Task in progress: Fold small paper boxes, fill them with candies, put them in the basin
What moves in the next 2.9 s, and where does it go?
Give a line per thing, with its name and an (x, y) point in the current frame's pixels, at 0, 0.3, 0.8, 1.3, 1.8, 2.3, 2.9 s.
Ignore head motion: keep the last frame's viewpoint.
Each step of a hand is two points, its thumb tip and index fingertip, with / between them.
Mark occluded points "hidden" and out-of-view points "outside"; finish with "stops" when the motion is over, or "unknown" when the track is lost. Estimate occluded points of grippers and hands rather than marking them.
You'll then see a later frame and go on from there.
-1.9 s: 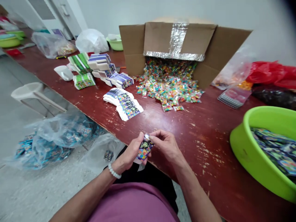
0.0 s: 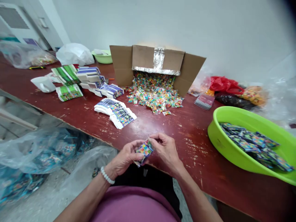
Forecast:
small dark printed paper box: (144, 154) (138, 154) (135, 156) (133, 150) (111, 149) hidden hidden
small dark printed paper box: (124, 118) (124, 118) (124, 118) (124, 118) (124, 118) (125, 117) (123, 145)
left hand: (146, 156)/(146, 144) (143, 152)/(146, 144) (136, 140)/(144, 145) (133, 133)/(142, 143) (113, 139)/(118, 138) (93, 145)/(95, 142) (127, 145)/(136, 146)
right hand: (150, 139)/(148, 139) (144, 142)/(141, 145) (140, 144)/(138, 143) (137, 141)/(136, 141) (134, 138)/(134, 132) (131, 120)/(136, 117) (131, 129)/(131, 129)

